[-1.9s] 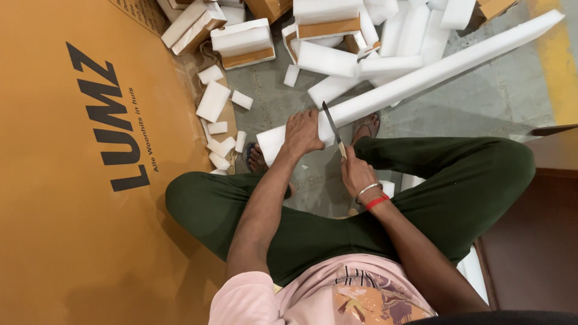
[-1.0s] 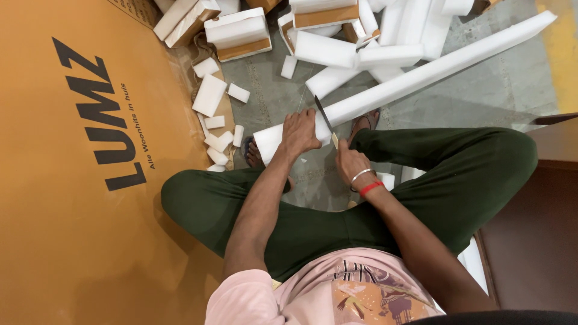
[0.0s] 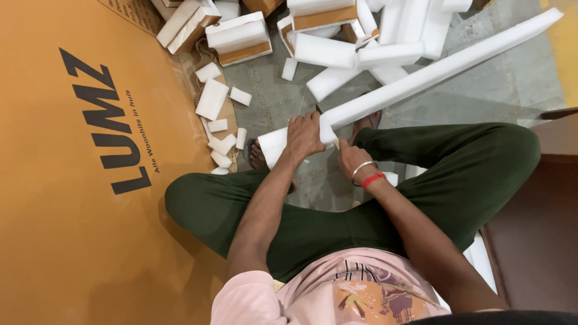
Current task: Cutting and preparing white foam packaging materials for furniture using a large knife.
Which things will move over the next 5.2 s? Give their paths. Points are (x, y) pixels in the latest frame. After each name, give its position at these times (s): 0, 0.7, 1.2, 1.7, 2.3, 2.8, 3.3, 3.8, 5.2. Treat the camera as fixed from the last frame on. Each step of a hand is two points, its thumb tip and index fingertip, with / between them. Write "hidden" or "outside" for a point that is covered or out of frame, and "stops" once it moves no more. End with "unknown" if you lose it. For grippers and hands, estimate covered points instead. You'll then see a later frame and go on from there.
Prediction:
large knife with pale handle: (331, 132) (336, 140) (332, 138) (337, 123) (361, 102) (359, 96) (382, 84) (335, 100) (438, 48)
long white foam strip: (421, 79) (424, 79) (427, 77) (459, 73) (459, 73) (459, 73) (459, 73) (459, 73) (433, 64)
short white foam block: (293, 142) (292, 143) (292, 143) (293, 142) (316, 143) (318, 137) (308, 142) (313, 147) (368, 89)
white foam piece: hidden hidden hidden hidden (325, 117) (336, 115) (364, 108) hidden hidden
left hand: (320, 145)/(315, 119) (321, 148)/(314, 119) (321, 151)/(314, 121) (321, 142)/(304, 110) (333, 140)/(321, 101) (330, 134)/(324, 104) (322, 135)/(316, 110) (326, 139)/(322, 115) (318, 104)/(315, 93)
right hand: (342, 151)/(345, 148) (346, 160)/(350, 156) (337, 153)/(341, 147) (342, 147)/(346, 141) (355, 119)/(350, 115) (345, 126)/(348, 114) (371, 103)/(386, 83) (339, 132)/(345, 111) (420, 83)/(420, 73)

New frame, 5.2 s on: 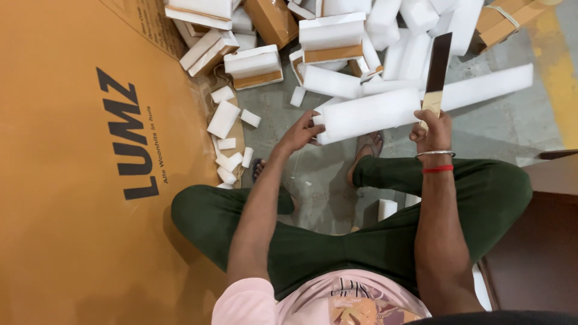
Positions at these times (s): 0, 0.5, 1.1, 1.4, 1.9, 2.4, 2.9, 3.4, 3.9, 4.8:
large knife with pale handle: (436, 83) (399, 103) (394, 100) (392, 104) (397, 102) (397, 103) (398, 100) (401, 100) (431, 116) (374, 148)
long white foam strip: (429, 97) (407, 114) (400, 116) (398, 116) (399, 115) (399, 114) (403, 112) (407, 111) (408, 104) (468, 86)
short white foam block: (370, 116) (356, 124) (348, 128) (347, 128) (348, 127) (348, 126) (346, 126) (346, 125) (349, 119) (364, 128)
left hand: (323, 127)/(320, 117) (304, 122)/(314, 114) (315, 124)/(318, 116) (316, 123)/(317, 114) (323, 136)/(318, 114) (326, 138)/(319, 113) (327, 132)/(317, 115) (328, 130)/(318, 114) (328, 126)/(319, 111) (335, 138)/(328, 113)
right hand: (419, 114)/(419, 105) (391, 124)/(394, 123) (386, 124)/(388, 118) (381, 123)/(384, 121) (377, 123)/(384, 119) (377, 123)/(384, 120) (377, 122)/(384, 117) (378, 121)/(385, 117) (413, 124)/(417, 117) (393, 122)/(387, 123)

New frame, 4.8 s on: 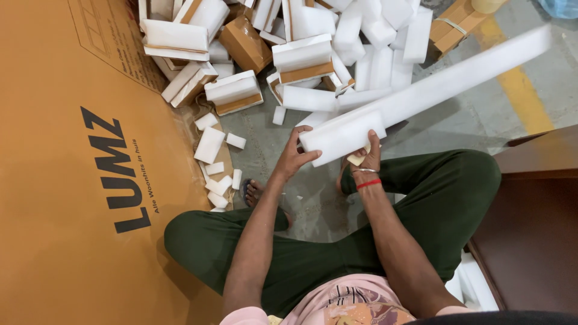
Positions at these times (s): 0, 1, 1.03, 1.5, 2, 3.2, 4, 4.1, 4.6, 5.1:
large knife with pale handle: (358, 157) (367, 135) (373, 135) (333, 144) (320, 158) (317, 161) (316, 165) (322, 177) (318, 170) (322, 179)
long white foam strip: (429, 90) (358, 63) (358, 62) (378, 124) (375, 119) (374, 121) (369, 135) stops
short white foam block: (345, 139) (307, 169) (305, 168) (284, 174) (283, 175) (282, 177) stops
left hand: (319, 152)/(310, 129) (323, 163)/(302, 126) (322, 163)/(301, 127) (309, 179)/(301, 150) (310, 180)/(300, 150) (310, 183)/(299, 153) (309, 184)/(301, 158) stops
right hand: (371, 131)/(366, 132) (342, 151)/(359, 142) (350, 148)/(366, 144) (339, 168)/(341, 157) (328, 182)/(334, 176) (329, 184)/(334, 182) (327, 186)/(331, 177) (329, 193)/(334, 186) (325, 187)/(328, 180) (329, 192)/(331, 186)

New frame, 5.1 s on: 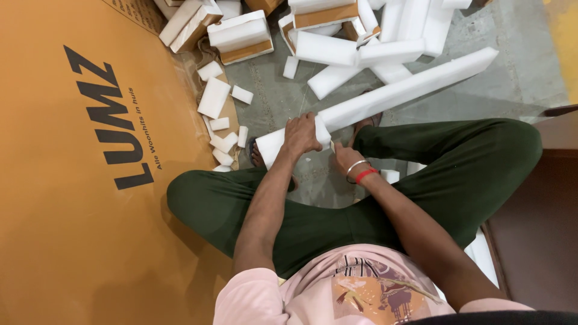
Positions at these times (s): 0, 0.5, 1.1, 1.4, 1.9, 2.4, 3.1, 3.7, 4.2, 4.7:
large knife with pale handle: (331, 143) (336, 140) (360, 102) (368, 103) (356, 112) (403, 59) (342, 99) (401, 86) (365, 92) (398, 64)
long white foam strip: (388, 97) (410, 84) (410, 84) (410, 84) (410, 84) (410, 84) (410, 84) (410, 84) (397, 85) (406, 85)
short white foam block: (291, 142) (293, 139) (319, 141) (323, 147) (313, 154) (308, 137) (320, 152) (376, 126) (361, 135) (361, 110)
white foam piece: hidden hidden (331, 138) (340, 151) (334, 161) (357, 102) outside stops
left hand: (319, 151)/(311, 120) (322, 142)/(309, 108) (325, 129)/(319, 100) (329, 124)/(330, 104) (328, 132)/(331, 117) (312, 112)/(300, 97) (335, 137)/(336, 109) (314, 115)/(298, 113) (320, 111)/(301, 110) (328, 107)/(326, 92)
right hand: (337, 157)/(340, 151) (339, 151)/(340, 147) (343, 122)/(347, 122) (348, 119)/(350, 122) (343, 135)/(350, 131) (386, 75)/(393, 80) (342, 135)/(343, 112) (395, 113)/(403, 83) (379, 120)/(381, 93) (402, 98)/(405, 75)

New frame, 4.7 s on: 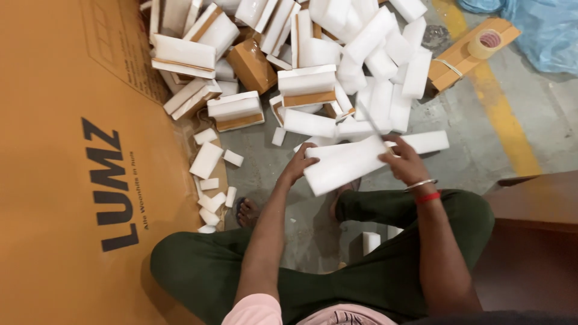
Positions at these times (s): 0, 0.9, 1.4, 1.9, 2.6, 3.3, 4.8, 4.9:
large knife with pale handle: (377, 129) (386, 121) (375, 126) (373, 125) (384, 122) (378, 126) (373, 175) (368, 178)
long white foam strip: (384, 146) (355, 134) (364, 134) (365, 140) (387, 136) (388, 138) (432, 109) (429, 98)
short white foam block: (347, 165) (350, 153) (339, 156) (338, 157) (334, 153) (332, 155) (351, 164) (343, 171)
left hand: (317, 161)/(315, 148) (289, 155)/(303, 144) (295, 152)/(306, 145) (304, 157)/(307, 146) (305, 159)/(301, 146) (305, 160)/(301, 148) (315, 182)/(311, 156) (314, 184)/(308, 157)
right hand: (381, 157)/(383, 138) (383, 150)/(382, 135) (373, 153)/(374, 143) (372, 153)/(372, 140) (369, 148)/(376, 136) (367, 151)/(373, 140) (379, 155)/(373, 145) (365, 159)/(365, 147)

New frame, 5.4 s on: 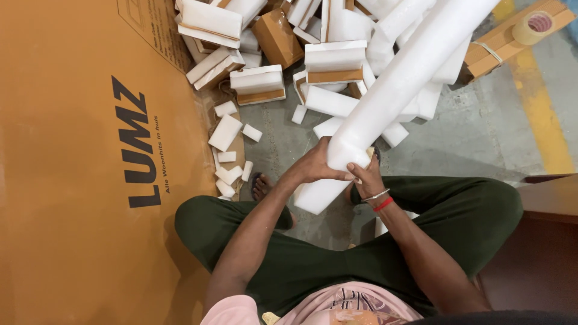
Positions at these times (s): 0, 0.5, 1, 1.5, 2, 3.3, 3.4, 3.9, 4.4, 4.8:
large knife with pale handle: (368, 155) (412, 144) (345, 154) (341, 158) (340, 162) (331, 176) (330, 176) (335, 190) (329, 180) (331, 190)
long white foam strip: (411, 68) (404, 82) (392, 122) (386, 127) (380, 140) (363, 161) (362, 160) (363, 162) (364, 159) (375, 150)
short white foam block: (329, 182) (304, 160) (301, 164) (299, 163) (300, 169) (299, 180) (298, 179) (297, 181) (296, 180) (294, 174)
left hand: (349, 181)/(333, 140) (330, 166)/(316, 130) (324, 174)/(319, 141) (320, 175)/(317, 144) (318, 175)/(320, 151) (317, 189)/(317, 166) (317, 189)/(317, 165) (315, 190)/(316, 166) (315, 191)/(315, 165) (312, 184)/(311, 158)
right hand: (350, 161)/(353, 146) (383, 157)/(392, 154) (350, 179)/(356, 174) (347, 187)/(351, 174) (347, 191)/(353, 188) (338, 195)/(343, 191) (337, 193)/(341, 189) (339, 201)/(344, 198) (332, 194)/(338, 191) (334, 204)/(340, 199)

